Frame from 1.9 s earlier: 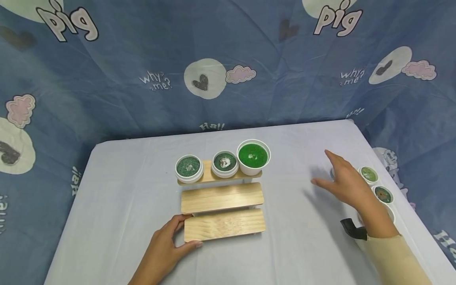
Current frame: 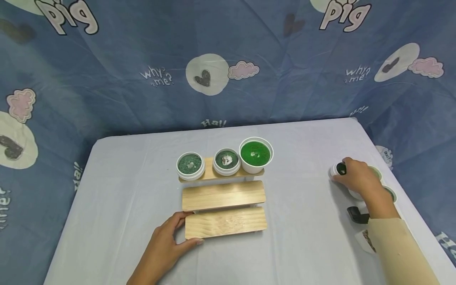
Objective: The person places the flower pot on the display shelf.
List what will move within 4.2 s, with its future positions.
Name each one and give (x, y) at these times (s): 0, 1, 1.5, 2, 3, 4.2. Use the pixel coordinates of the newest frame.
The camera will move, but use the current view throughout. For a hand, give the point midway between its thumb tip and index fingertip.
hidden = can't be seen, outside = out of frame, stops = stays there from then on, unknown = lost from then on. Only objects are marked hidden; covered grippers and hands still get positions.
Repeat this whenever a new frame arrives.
round white pot with dark green top: (340, 169) (331, 171) (323, 176) (311, 182) (291, 193) (241, 203)
right hand: (332, 169) (319, 170) (309, 174) (298, 182) (277, 193) (232, 201)

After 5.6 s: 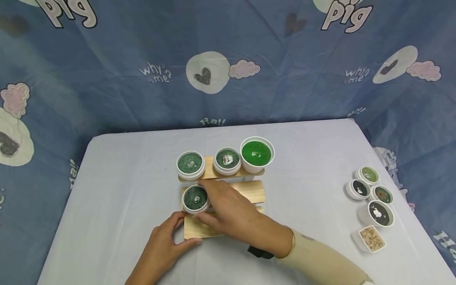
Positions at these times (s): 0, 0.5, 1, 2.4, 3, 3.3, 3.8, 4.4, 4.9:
right hand: (191, 197) (190, 197) (200, 201) (268, 221) (324, 210) (346, 227) (356, 236) (362, 239) (356, 233)

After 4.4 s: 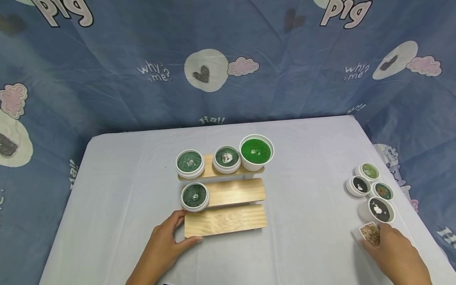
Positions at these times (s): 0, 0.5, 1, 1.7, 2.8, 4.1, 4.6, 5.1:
square white pot with pebbles: (369, 234) (365, 231) (349, 220) (311, 205) (277, 195) (234, 191) (230, 190) (229, 188)
right hand: (362, 236) (357, 230) (340, 220) (302, 205) (267, 195) (227, 189) stops

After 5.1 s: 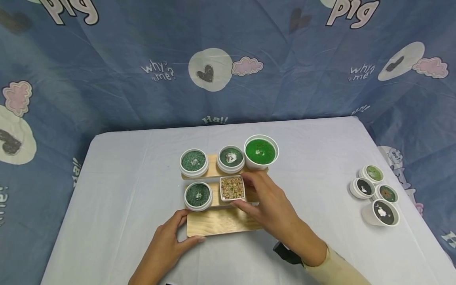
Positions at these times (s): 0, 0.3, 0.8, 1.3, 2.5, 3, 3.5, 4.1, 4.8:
right hand: (230, 189) (233, 192) (253, 198) (270, 203) (337, 201) (374, 205) (375, 211) (376, 210) (379, 208)

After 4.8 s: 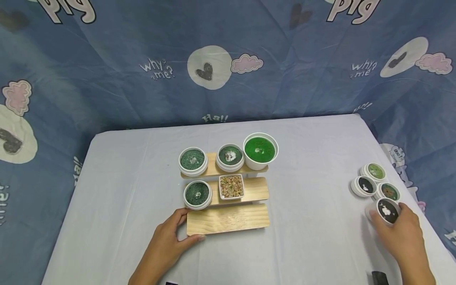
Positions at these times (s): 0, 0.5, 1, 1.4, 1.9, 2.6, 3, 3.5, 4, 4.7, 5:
tapered white pot with black top: (387, 211) (387, 212) (387, 212) (387, 212) (381, 210) (368, 206) (361, 205) (346, 203) (332, 200) (310, 196) (296, 193)
right hand: (381, 207) (380, 207) (380, 207) (381, 208) (374, 205) (361, 201) (351, 202) (336, 201) (322, 199) (299, 195) (285, 191)

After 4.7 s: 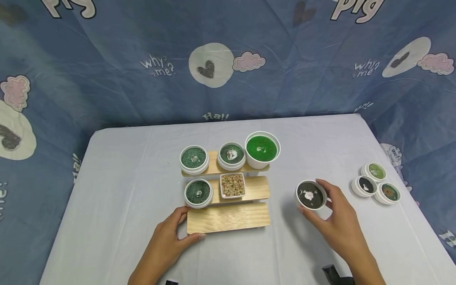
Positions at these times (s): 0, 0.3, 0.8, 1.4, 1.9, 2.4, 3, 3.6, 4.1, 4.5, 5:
tapered white pot with black top: (311, 196) (297, 193) (284, 186) (273, 185) (268, 184) stops
right hand: (300, 194) (286, 191) (276, 187) (266, 186) (260, 185) (260, 185) (269, 191) (300, 193) (348, 182) (351, 181) (356, 182)

